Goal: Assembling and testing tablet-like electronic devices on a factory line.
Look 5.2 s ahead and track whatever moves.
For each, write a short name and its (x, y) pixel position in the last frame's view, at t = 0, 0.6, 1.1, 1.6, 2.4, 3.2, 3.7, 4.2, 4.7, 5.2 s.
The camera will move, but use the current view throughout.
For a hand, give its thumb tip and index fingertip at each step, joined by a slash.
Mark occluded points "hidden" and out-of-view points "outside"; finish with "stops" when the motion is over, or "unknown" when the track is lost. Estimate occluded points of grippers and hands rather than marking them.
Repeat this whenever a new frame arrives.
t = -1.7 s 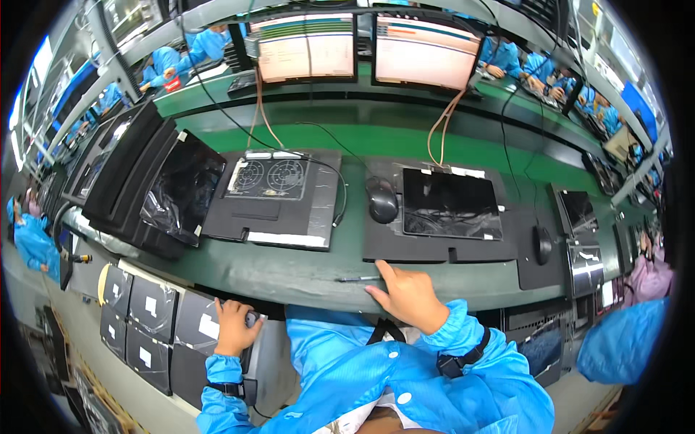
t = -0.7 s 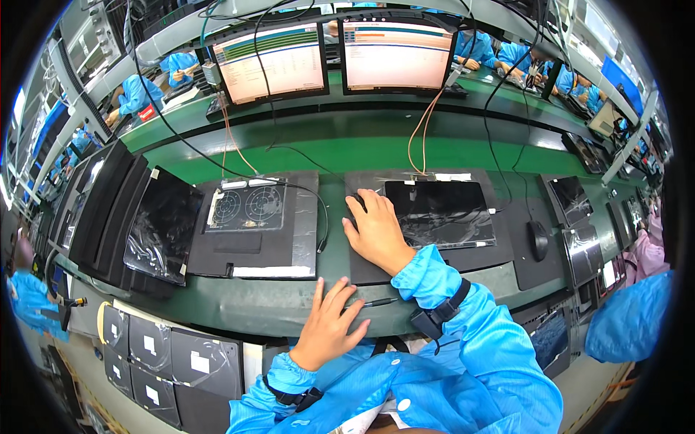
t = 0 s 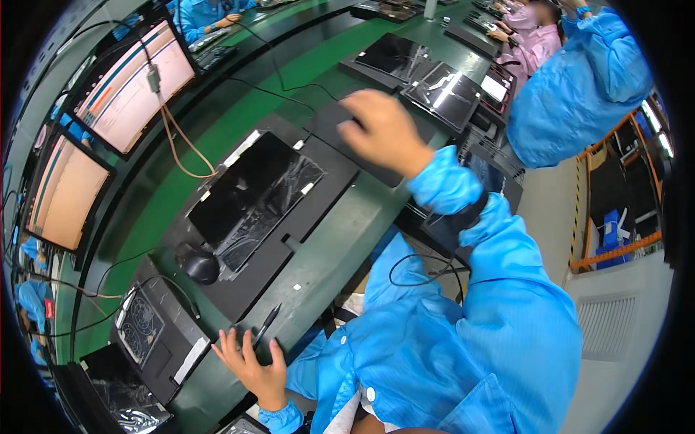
tablet in protective film: (443, 94) (436, 95) (217, 386) (209, 414) (193, 401) (186, 245) (241, 217) (219, 255) (210, 364) (152, 332)
black cable with black plug: (174, 282) (174, 282) (174, 282) (157, 272) (172, 319) (156, 272) stops
left hand: (267, 345)/(249, 333) (267, 353)/(256, 345) (237, 403)/(218, 389) outside/(213, 426) (213, 420)/(198, 410) (216, 431)/(177, 383) (218, 403)/(209, 401) outside/(159, 396) (192, 396)/(185, 381) (151, 369)/(143, 378)
right hand: (348, 129)/(347, 105) (453, 107)/(450, 92) (240, 318)/(217, 324) (208, 336)/(202, 329) (225, 385)/(213, 382) (239, 275)/(236, 290) (268, 215)/(260, 221) (258, 202)/(238, 205) (222, 290)/(228, 291) (162, 306)/(166, 313)

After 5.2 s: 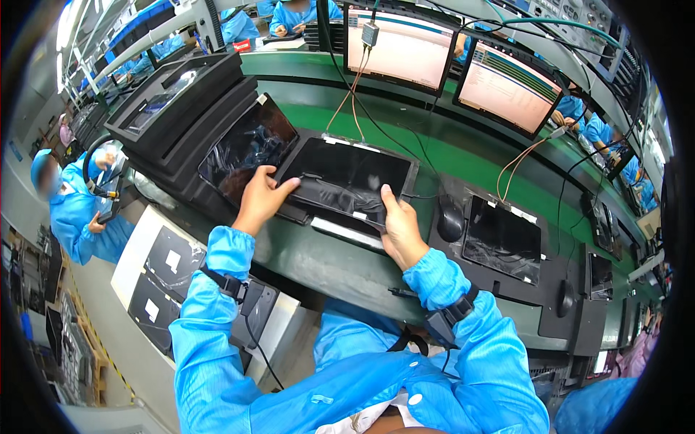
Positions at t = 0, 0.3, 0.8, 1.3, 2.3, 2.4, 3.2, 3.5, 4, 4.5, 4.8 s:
tablet in protective film: (503, 240) (503, 240) (503, 240) (503, 240) (508, 243) (505, 244) (312, 324) (317, 316) (321, 321) (217, 361) (212, 350)
black pen: (404, 292) (404, 292) (404, 292) (404, 292) hidden hidden (438, 298) (364, 345) (370, 353) (397, 331) (404, 331)
black cable with white plug: (558, 212) (558, 212) (558, 212) hidden (552, 257) (555, 258) (525, 289) stops
left hand: (295, 183)/(270, 172) (318, 207)/(295, 166) (316, 208)/(302, 175) (324, 211)/(312, 167) (495, 284)/(508, 244) (496, 280)/(512, 245) (291, 325)/(292, 309) (305, 320)/(308, 305) (308, 319)/(312, 306) (198, 362)/(202, 352) (195, 354)/(172, 363)
right hand: (384, 188)/(373, 192) (379, 179)/(369, 189) (377, 186)/(366, 203) (366, 227)/(365, 205) (541, 258)/(545, 253) (546, 263)/(552, 256) (433, 305)/(435, 292) (344, 344)/(339, 335) (350, 352)/(345, 348) (380, 327)/(374, 314) (397, 320)/(392, 310)

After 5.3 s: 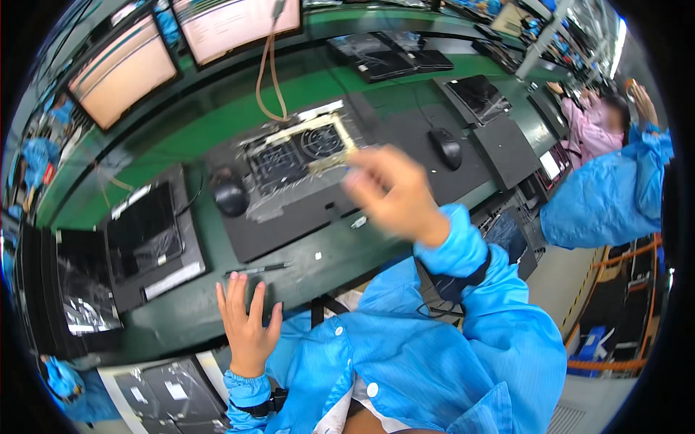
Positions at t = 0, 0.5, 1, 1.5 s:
black foam tray with tablets: (389, 56) (379, 60) (377, 50) (448, 53)
left hand: (273, 311)/(263, 290) (273, 301)/(247, 269) (254, 292)/(233, 268) (253, 291)/(233, 273)
right hand: (352, 180)/(357, 165) (394, 59)/(393, 65) (384, 51)/(382, 54) (430, 55)/(429, 59)

